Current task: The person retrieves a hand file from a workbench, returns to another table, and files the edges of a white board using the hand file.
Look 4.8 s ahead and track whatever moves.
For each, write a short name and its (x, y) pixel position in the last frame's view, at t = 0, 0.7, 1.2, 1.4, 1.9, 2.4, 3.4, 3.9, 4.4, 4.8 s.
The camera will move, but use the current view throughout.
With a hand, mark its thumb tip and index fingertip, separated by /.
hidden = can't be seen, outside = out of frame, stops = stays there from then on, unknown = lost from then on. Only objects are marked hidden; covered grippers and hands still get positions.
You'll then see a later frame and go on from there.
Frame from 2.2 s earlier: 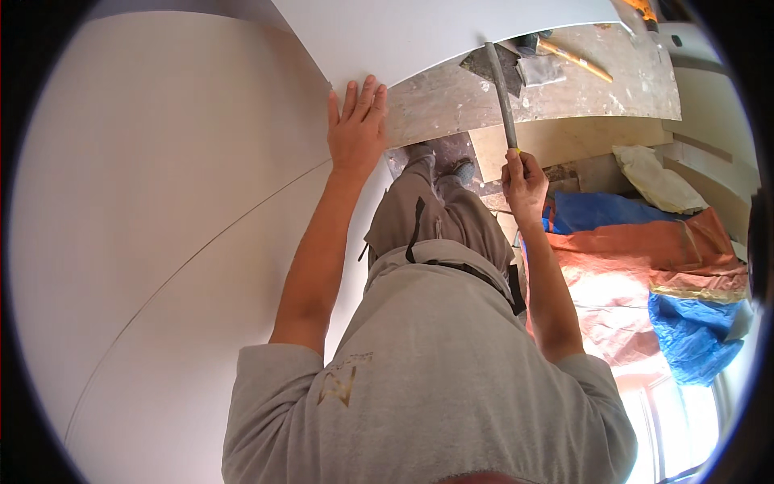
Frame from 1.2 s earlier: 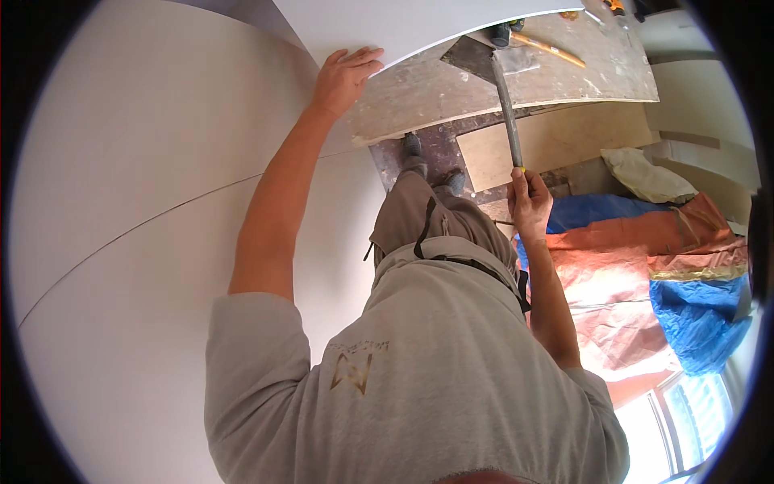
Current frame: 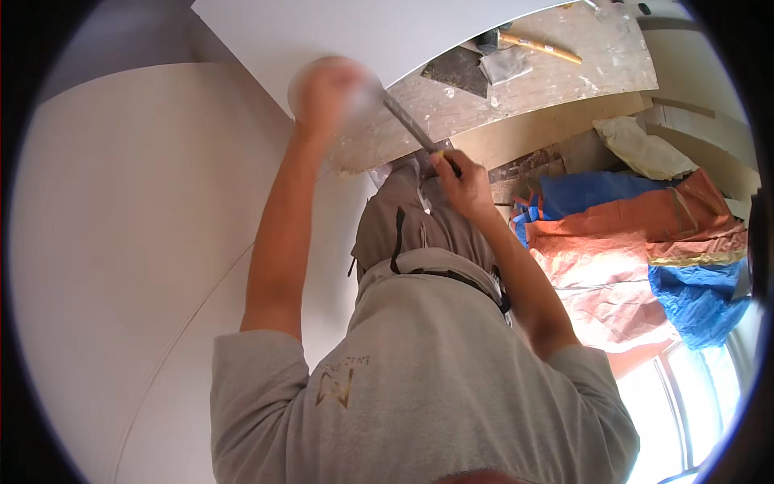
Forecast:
metal hand file with black and yellow handle: (418, 133) (420, 120) (415, 129) (410, 122) (419, 126) (433, 62) (446, 103) (453, 86) (456, 38) (451, 106)
left hand: (364, 71)/(356, 67) (369, 56)/(363, 53) (378, 67)/(372, 65) (373, 66)/(366, 62) (384, 67)/(376, 62) (403, 4)/outside (413, 42)/(398, 39) (419, 23)/(405, 20) outside (419, 45)/(407, 44)
right hand: (435, 158)/(441, 160) (435, 145)/(443, 149) (437, 165)/(445, 167) (429, 158)/(440, 161) (436, 161)/(443, 164) (449, 95)/(454, 106) (465, 138)/(467, 145) (472, 122)/(474, 128) (473, 70)/(475, 77) (471, 143)/(471, 149)

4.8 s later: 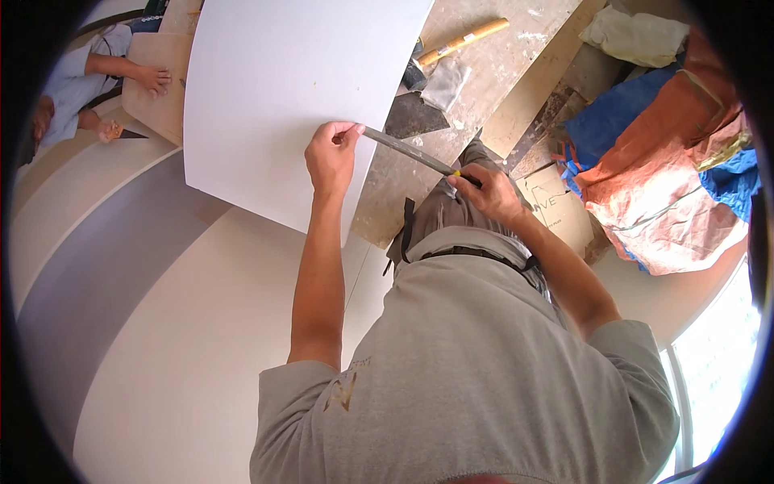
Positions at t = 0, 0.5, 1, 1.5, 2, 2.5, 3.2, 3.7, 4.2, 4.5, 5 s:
metal hand file with black and yellow handle: (418, 155) (382, 78) (400, 72) (399, 84) (417, 97) (425, 101) (424, 91) (391, 53) (450, 98) (403, 51) (450, 82)
left hand: (360, 123)/(352, 126) (317, 52)/(323, 55) (348, 43)/(344, 48) (336, 54)/(330, 57) (352, 72)/(344, 74) (356, 79)/(350, 81) (357, 66)/(348, 69) (323, 31)/(318, 36) (386, 65)/(378, 68) (335, 25)/(328, 29) (383, 56)/(374, 61)
right hand: (452, 177)/(460, 175) (414, 99)/(436, 108) (435, 98)/(439, 98) (434, 104)/(446, 108) (453, 116)/(462, 117) (464, 119)/(476, 122) (463, 109)/(474, 113) (429, 70)/(443, 72) (484, 118)/(495, 121) (436, 68)/(451, 75) (485, 100)/(495, 105)

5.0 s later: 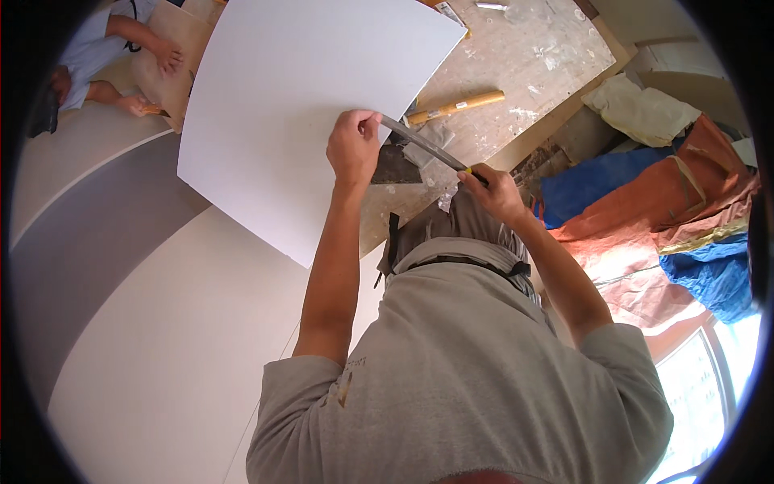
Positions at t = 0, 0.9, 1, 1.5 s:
metal hand file with black and yellow handle: (433, 149) (433, 143) (418, 119) (436, 129)
left hand: (378, 112)/(370, 114) (373, 103)/(366, 105) (354, 81)/(347, 83) (376, 89)/(369, 90)
right hand: (460, 171)/(470, 174) (460, 162)/(470, 165) (442, 139)/(454, 143) (466, 154)/(475, 158)

